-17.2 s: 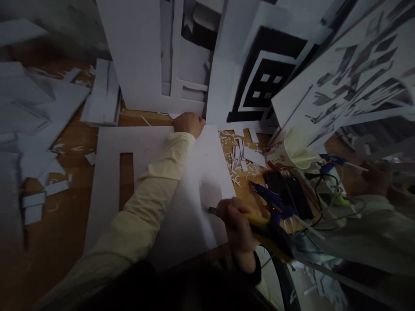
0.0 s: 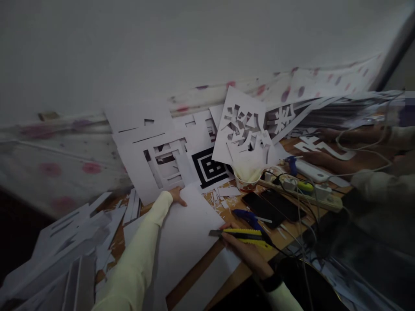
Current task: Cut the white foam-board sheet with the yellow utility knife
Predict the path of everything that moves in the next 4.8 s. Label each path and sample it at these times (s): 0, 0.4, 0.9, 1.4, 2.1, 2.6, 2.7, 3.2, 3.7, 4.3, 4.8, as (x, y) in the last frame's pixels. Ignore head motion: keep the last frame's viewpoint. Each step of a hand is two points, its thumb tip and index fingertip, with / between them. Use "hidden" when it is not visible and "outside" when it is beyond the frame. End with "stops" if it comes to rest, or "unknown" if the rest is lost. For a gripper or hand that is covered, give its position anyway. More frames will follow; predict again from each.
white foam-board sheet with a rectangular slot: (182, 251) (179, 256) (180, 246) (185, 271) (186, 251) (184, 247) (183, 249) (182, 249) stops
yellow utility knife: (241, 235) (241, 250) (242, 251) (225, 227) (206, 215) (205, 215) (203, 215) (202, 217) (206, 220) stops
left hand: (185, 205)/(183, 192) (172, 187)/(169, 195) (150, 200)/(146, 198) (152, 221)/(152, 218) (195, 192)/(191, 204) (198, 195)/(192, 206) stops
right hand: (223, 232)/(221, 233) (217, 245)/(217, 245) (215, 241)/(217, 238) (205, 223)/(209, 221) (192, 206)/(195, 207) (194, 209)/(195, 209) (193, 209)/(195, 209) (193, 211)/(194, 211) (195, 214)/(196, 213) (194, 217)/(198, 217) unknown

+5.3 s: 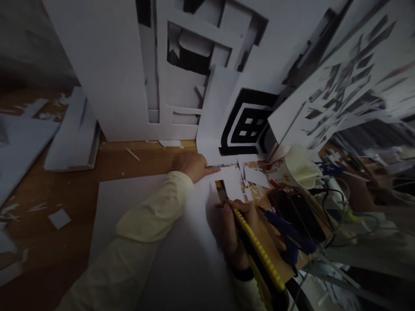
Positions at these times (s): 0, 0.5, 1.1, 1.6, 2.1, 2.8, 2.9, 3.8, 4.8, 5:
yellow utility knife: (252, 243) (237, 221) (237, 221) (234, 221) (236, 226) (239, 238) (240, 239) (246, 236) (232, 223) (234, 226)
right hand: (226, 207)/(224, 202) (215, 197)/(215, 195) (215, 197)/(215, 196) (213, 197)/(213, 198) (214, 199)/(215, 202) (215, 207)/(216, 210) (215, 208)/(215, 211) (221, 205)/(220, 205) (213, 198)/(214, 200) (213, 199)/(214, 202)

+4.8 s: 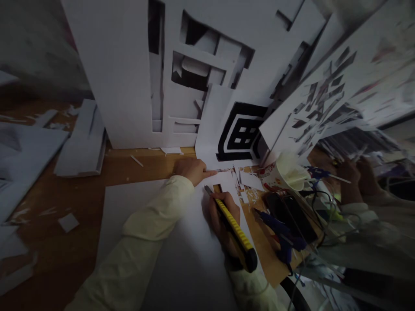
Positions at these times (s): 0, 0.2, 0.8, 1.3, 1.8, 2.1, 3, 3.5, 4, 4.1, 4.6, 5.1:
yellow utility knife: (230, 222) (232, 225) (237, 233) (238, 235) (234, 221) (234, 219) (231, 221) (235, 224) (243, 229) (236, 221) stops
right hand: (212, 200)/(213, 202) (212, 201)/(214, 204) (216, 208)/(216, 211) (215, 211)/(216, 214) (216, 199)/(215, 201) (215, 198)/(215, 199) (214, 199)/(212, 200) (215, 201)/(214, 203) (220, 202)/(219, 201) (217, 201)/(215, 200) stops

